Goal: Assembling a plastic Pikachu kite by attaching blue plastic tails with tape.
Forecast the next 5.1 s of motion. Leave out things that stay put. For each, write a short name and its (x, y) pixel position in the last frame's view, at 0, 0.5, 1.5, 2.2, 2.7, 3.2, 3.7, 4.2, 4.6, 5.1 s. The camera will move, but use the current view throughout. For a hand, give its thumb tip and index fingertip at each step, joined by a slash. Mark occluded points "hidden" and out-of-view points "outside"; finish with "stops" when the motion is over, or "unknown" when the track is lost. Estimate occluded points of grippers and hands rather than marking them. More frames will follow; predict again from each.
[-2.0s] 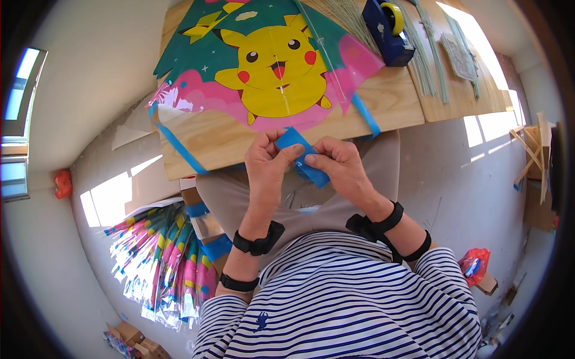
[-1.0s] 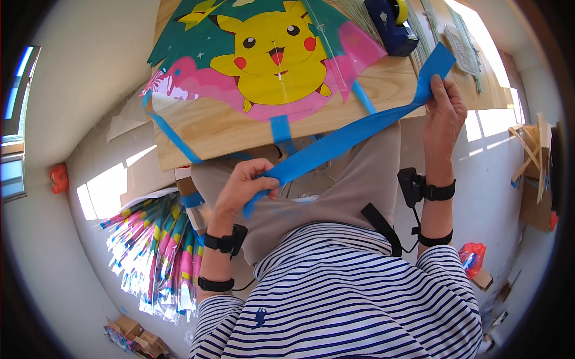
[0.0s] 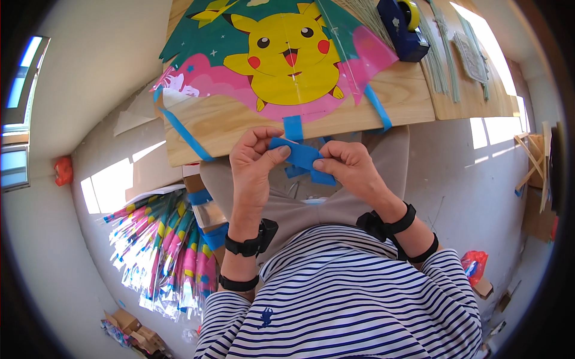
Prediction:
blue plastic tail strip: (302, 156) (303, 153) (297, 148) (338, 144) (324, 155) (318, 157) (317, 149) (313, 165) (280, 145) (294, 172)
left hand: (289, 149)/(279, 130) (295, 143)/(284, 136) (286, 130)/(279, 128) (341, 177)/(340, 166) (328, 160)/(317, 161) (307, 154)/(297, 160) (302, 155)/(289, 157) (308, 148)/(295, 152) (171, 119)/(186, 136) (299, 152)/(289, 154)
right hand: (317, 165)/(322, 166) (306, 159)/(309, 155) (307, 162)/(309, 164) (335, 99)/(339, 121) (330, 122)/(333, 134) (328, 140)/(325, 132) (338, 127)/(349, 123) (316, 159)/(320, 166) (351, 176)/(354, 173) (303, 178)/(291, 139)

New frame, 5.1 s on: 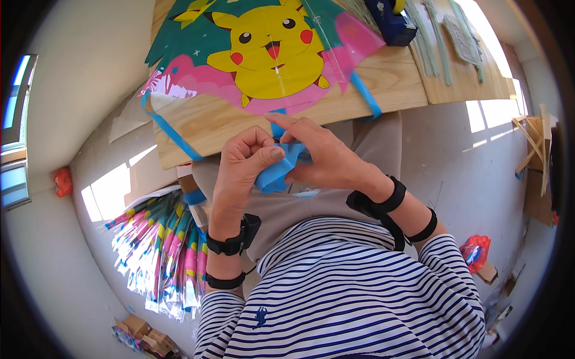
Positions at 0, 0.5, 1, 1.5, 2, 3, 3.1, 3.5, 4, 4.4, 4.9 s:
blue plastic tail strip: (279, 168) (270, 172) (287, 158) (312, 133) (309, 129) (304, 114) stops
left hand: (281, 147)/(272, 150) (237, 169)/(245, 159) (268, 133)/(279, 132) (286, 131)/(295, 124) (304, 141)/(299, 122) (320, 149)/(312, 123) stops
right hand: (289, 173)/(273, 134) (328, 163)/(319, 150) (301, 172)/(290, 154) (307, 154)/(303, 141) (314, 156)/(309, 159) (311, 166)/(305, 165) (311, 166)/(305, 165) (326, 163)/(325, 160) (327, 121)/(318, 104) stops

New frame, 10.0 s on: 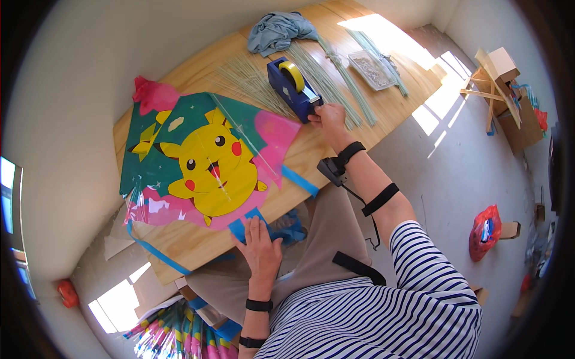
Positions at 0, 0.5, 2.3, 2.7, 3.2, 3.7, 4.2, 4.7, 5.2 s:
piece of clear tape: (315, 104) (272, 151) (236, 212) (235, 212) (231, 204) (238, 218) hidden hidden hidden
right hand: (317, 108)/(316, 108) (277, 147)/(281, 146) (248, 207)/(246, 207) (248, 203)/(245, 202) (243, 196)/(240, 192) (245, 201)/(248, 194) (313, 92)/(319, 91) (316, 92)/(318, 97) (319, 104)/(319, 107)

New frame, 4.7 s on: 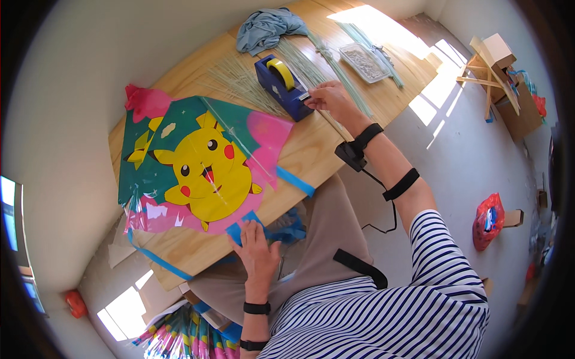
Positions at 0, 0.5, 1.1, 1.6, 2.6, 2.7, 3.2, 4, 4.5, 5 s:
piece of clear tape: (304, 96) (306, 103) (307, 103) (309, 102) (253, 166) (242, 175) (249, 212) (251, 212) (248, 209) (243, 202)
right hand: (309, 88)/(311, 93) (313, 100)/(313, 103) (310, 105)/(311, 106) (310, 102)/(311, 103) (264, 174)/(266, 171) (258, 189)/(258, 185) (253, 204)/(253, 204) (253, 203)/(251, 204) (254, 199)/(250, 199) (243, 191)/(240, 185)

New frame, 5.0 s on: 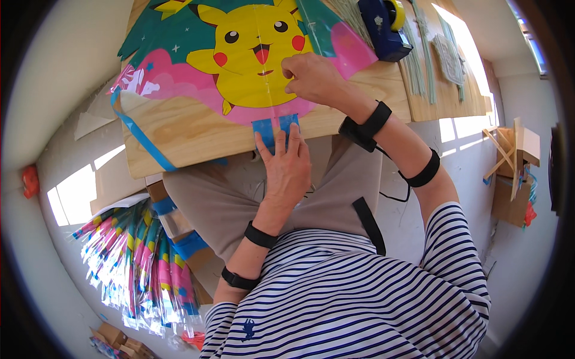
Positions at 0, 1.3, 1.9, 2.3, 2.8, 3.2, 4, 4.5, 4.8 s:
blue plastic tail strip: (289, 122) (289, 122) (289, 122) (289, 123) (289, 123) (288, 123) (290, 127) (295, 134) (295, 134)
piece of clear tape: (286, 101) (284, 110) (286, 112) (284, 115) (284, 115) (283, 115) (284, 115) stops
left hand: (305, 164)/(299, 138) (303, 164)/(298, 137) (305, 165)/(300, 137) (303, 165)/(299, 137) (304, 165)/(300, 137) (303, 165)/(300, 137) (302, 162)/(301, 141) (287, 145)/(285, 123) (289, 148)/(286, 123)
right hand: (293, 90)/(293, 82) (289, 104)/(287, 101) (292, 109)/(288, 104) (290, 109)/(285, 108) (290, 110)/(285, 108) (289, 111)/(285, 109) (289, 110)/(286, 109) (288, 112)/(285, 108) (292, 111)/(291, 104)

